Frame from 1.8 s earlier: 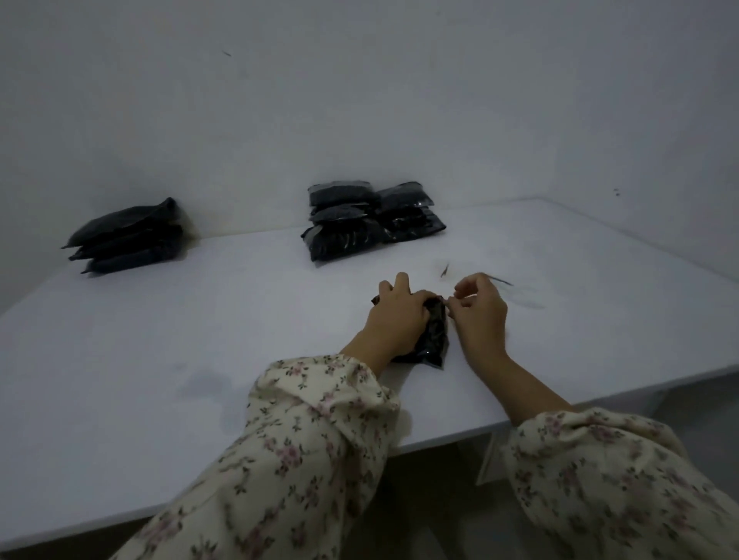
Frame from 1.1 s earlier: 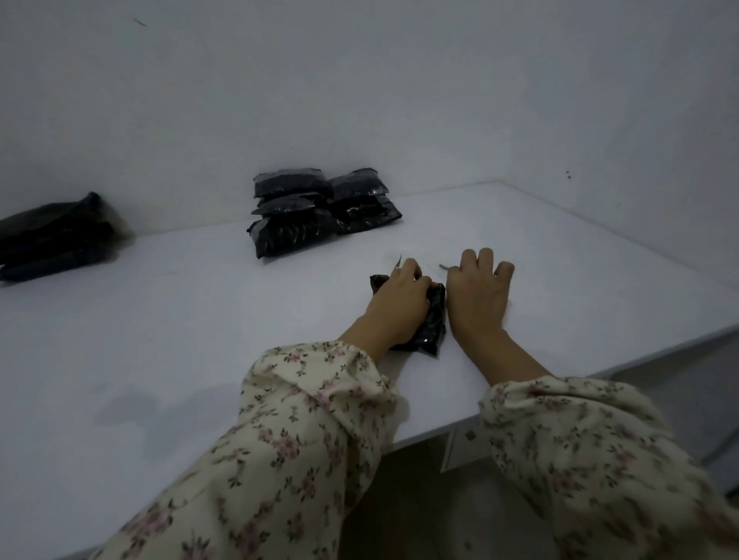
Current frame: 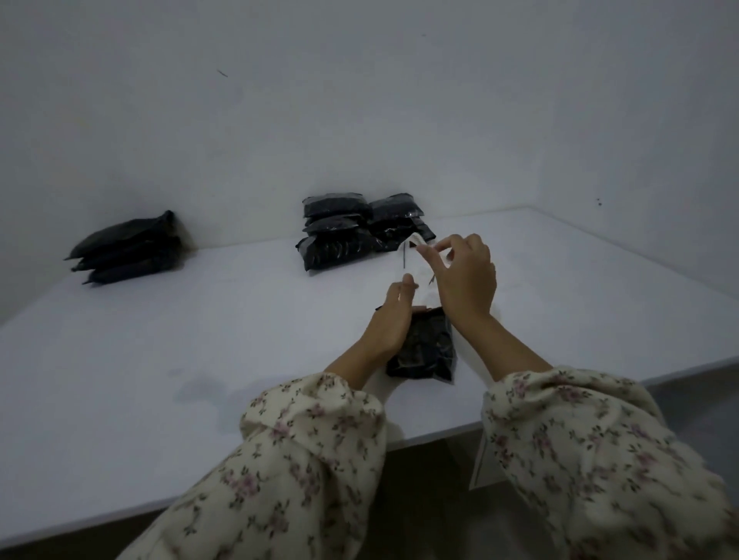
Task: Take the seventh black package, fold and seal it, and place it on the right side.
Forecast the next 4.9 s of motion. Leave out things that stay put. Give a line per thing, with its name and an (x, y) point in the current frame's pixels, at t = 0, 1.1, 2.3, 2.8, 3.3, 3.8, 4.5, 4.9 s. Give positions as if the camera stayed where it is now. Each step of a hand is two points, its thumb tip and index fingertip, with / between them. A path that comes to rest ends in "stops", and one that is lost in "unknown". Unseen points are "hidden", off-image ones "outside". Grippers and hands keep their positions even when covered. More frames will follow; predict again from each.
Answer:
small black plastic package: (420, 343) (424, 342) (427, 344) (363, 355) (345, 366) (347, 367) stops
clear tape strip with a dark edge: (413, 242) (414, 296) (417, 303) (355, 308) (336, 317) (343, 326) (340, 331) (338, 335)
left hand: (408, 271)/(417, 283) (380, 283)/(385, 286) (392, 297)/(391, 306) (330, 300)/(327, 308) (310, 308)/(308, 321) (318, 325)/(311, 337) (310, 327)/(310, 341) (303, 331)/(302, 340)
right hand: (419, 244)/(435, 252) (454, 284)/(462, 283) (450, 297)/(458, 292) (386, 300)/(414, 300) (368, 302)/(398, 304) (377, 319)/(394, 304) (380, 320)/(390, 309) (381, 322)/(389, 311)

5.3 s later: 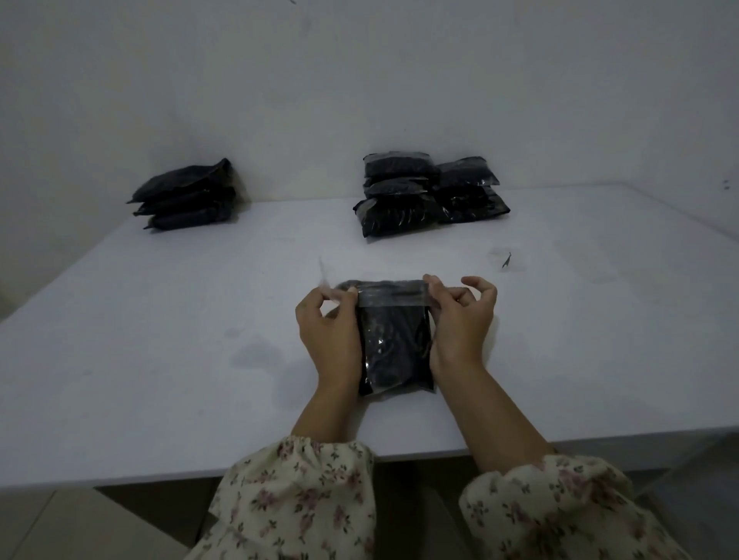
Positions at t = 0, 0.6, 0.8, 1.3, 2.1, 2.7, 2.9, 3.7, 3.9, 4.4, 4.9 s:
small black plastic package: (394, 336) (393, 322) (391, 319) (392, 313) (405, 306) (406, 307) (404, 308) (406, 308) (403, 309) (396, 310) (394, 291)
clear tape strip with a dark edge: (390, 294) (387, 281) (385, 279) (384, 275) (396, 271) (397, 270) (399, 272) (404, 270) (401, 271) (393, 274) (391, 259)
left hand: (352, 291)/(351, 303) (352, 274)/(341, 264) (348, 276)/(338, 276) (339, 269)/(348, 288) (338, 261)/(341, 272) (339, 258)/(336, 271) (341, 268)/(338, 281) (372, 262)/(376, 280) (382, 263)/(385, 279) (392, 276)/(401, 291) (376, 248)/(356, 248)
right hand: (429, 277)/(459, 277) (469, 267)/(446, 269) (464, 263)/(426, 271) (422, 270)/(421, 268) (434, 264)/(435, 262) (436, 265)/(436, 263) (433, 266)/(433, 263) (434, 260)/(423, 265) (434, 262)/(421, 265) (423, 266)/(413, 265) (408, 253)/(408, 252)

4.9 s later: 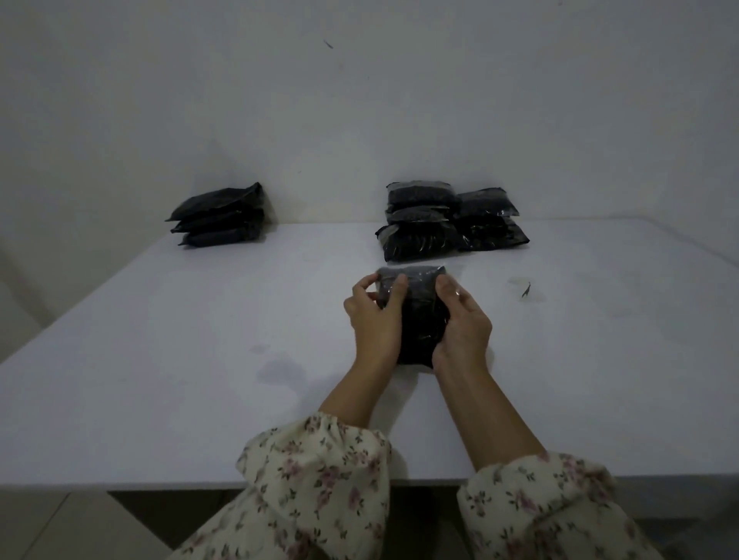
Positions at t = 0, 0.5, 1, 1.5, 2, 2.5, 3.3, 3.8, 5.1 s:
small black plastic package: (417, 316) (403, 309) (407, 317) (398, 312) (384, 319) (388, 325) (367, 319) (359, 309) (463, 189)
clear tape strip with a dark edge: (415, 285) (403, 273) (406, 282) (388, 272) (427, 274) (428, 293) (379, 280) (352, 273) hidden
left hand: (400, 274)/(381, 273) (393, 265)/(415, 274) (395, 280)/(406, 261) (393, 275)/(399, 268) (343, 282)/(379, 288) (380, 288)/(375, 286) (364, 292)/(365, 287) (326, 276)/(340, 283) (379, 249)/(373, 234)
right hand: (432, 280)/(431, 279) (415, 275)/(423, 259) (399, 252)/(417, 258) (395, 277)/(409, 265) (398, 292)/(425, 275) (410, 284)/(423, 260) (372, 306)/(390, 274) (382, 302)/(406, 286) (479, 210)/(470, 189)

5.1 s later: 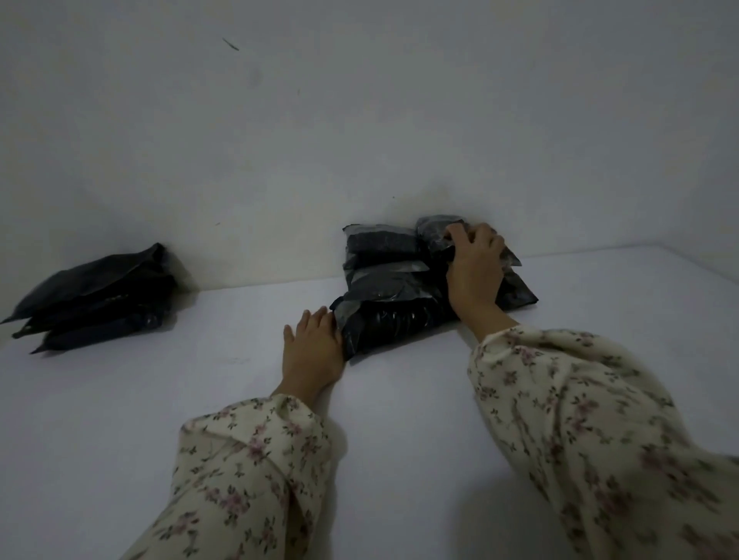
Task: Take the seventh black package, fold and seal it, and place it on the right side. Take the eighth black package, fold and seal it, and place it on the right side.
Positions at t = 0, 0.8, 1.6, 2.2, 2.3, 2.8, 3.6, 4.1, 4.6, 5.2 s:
wide black plastic package: (92, 283) (92, 283) (110, 288) (237, 394) (247, 430) (254, 510) (256, 538) outside outside outside
left hand: (337, 329)/(328, 304) (247, 334)/(251, 313) (154, 303)/(167, 292) (203, 343)/(210, 314) (200, 365)/(170, 332) (214, 486)/(221, 467) (200, 483)/(208, 488) (172, 497)/(205, 516) (225, 544)/(217, 491) outside/(250, 559)
right hand: (470, 267)/(454, 238) (315, 277)/(309, 265) (185, 318)/(196, 307) (221, 395)/(233, 379) (232, 418)/(235, 414) (277, 473)/(265, 455) (294, 468)/(285, 454) (314, 474)/(279, 514) (288, 540)/(272, 483) (328, 543)/(278, 559)

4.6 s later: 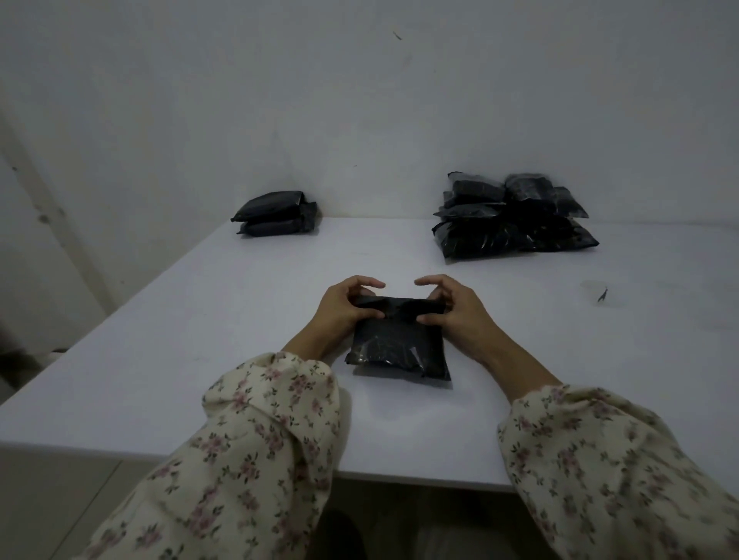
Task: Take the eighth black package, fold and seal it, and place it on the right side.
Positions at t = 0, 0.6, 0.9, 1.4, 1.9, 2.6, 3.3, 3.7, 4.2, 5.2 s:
wide black plastic package: (400, 338) (403, 355) (404, 359) (474, 378) (600, 350) (688, 356) (731, 355) (733, 351) (716, 359) (640, 376)
clear tape strip: hidden hidden hidden hidden hidden hidden hidden hidden (695, 304) (630, 312)
left hand: (382, 320)/(381, 290) (377, 336)/(400, 323) (365, 339)/(407, 316) (465, 359)/(472, 332) (583, 337)/(588, 322) (670, 347)/(652, 335) (707, 342)/(686, 331) (710, 343)/(693, 333) (699, 351)/(680, 342) (586, 325)/(615, 333)
right hand: (418, 324)/(414, 289) (440, 331)/(415, 326) (451, 346)/(419, 330) (503, 353)/(479, 328) (626, 334)/(608, 325) (714, 332)/(696, 310) outside/(738, 325) outside outside (663, 316)/(656, 334)

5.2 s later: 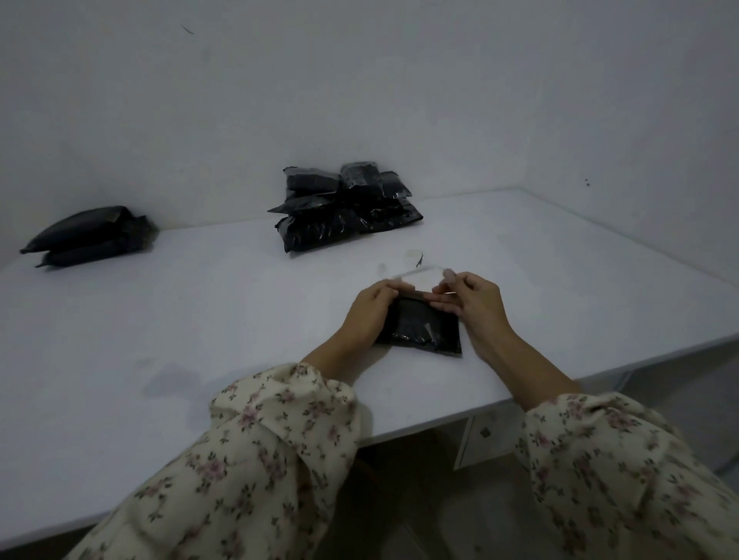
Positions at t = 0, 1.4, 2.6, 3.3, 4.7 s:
wide black plastic package: (419, 323) (339, 337) (339, 339) (341, 331) (354, 308)
clear tape strip: (421, 271) (330, 301) (337, 320) (335, 313) (351, 291)
left hand: (393, 290)/(415, 291) (288, 296)/(284, 294) (296, 314)/(292, 319) (289, 316)/(289, 316) (319, 299)/(313, 303)
right hand: (444, 269)/(441, 285) (356, 294)/(358, 301) (377, 323)/(385, 322) (370, 307)/(380, 314) (387, 283)/(387, 278)

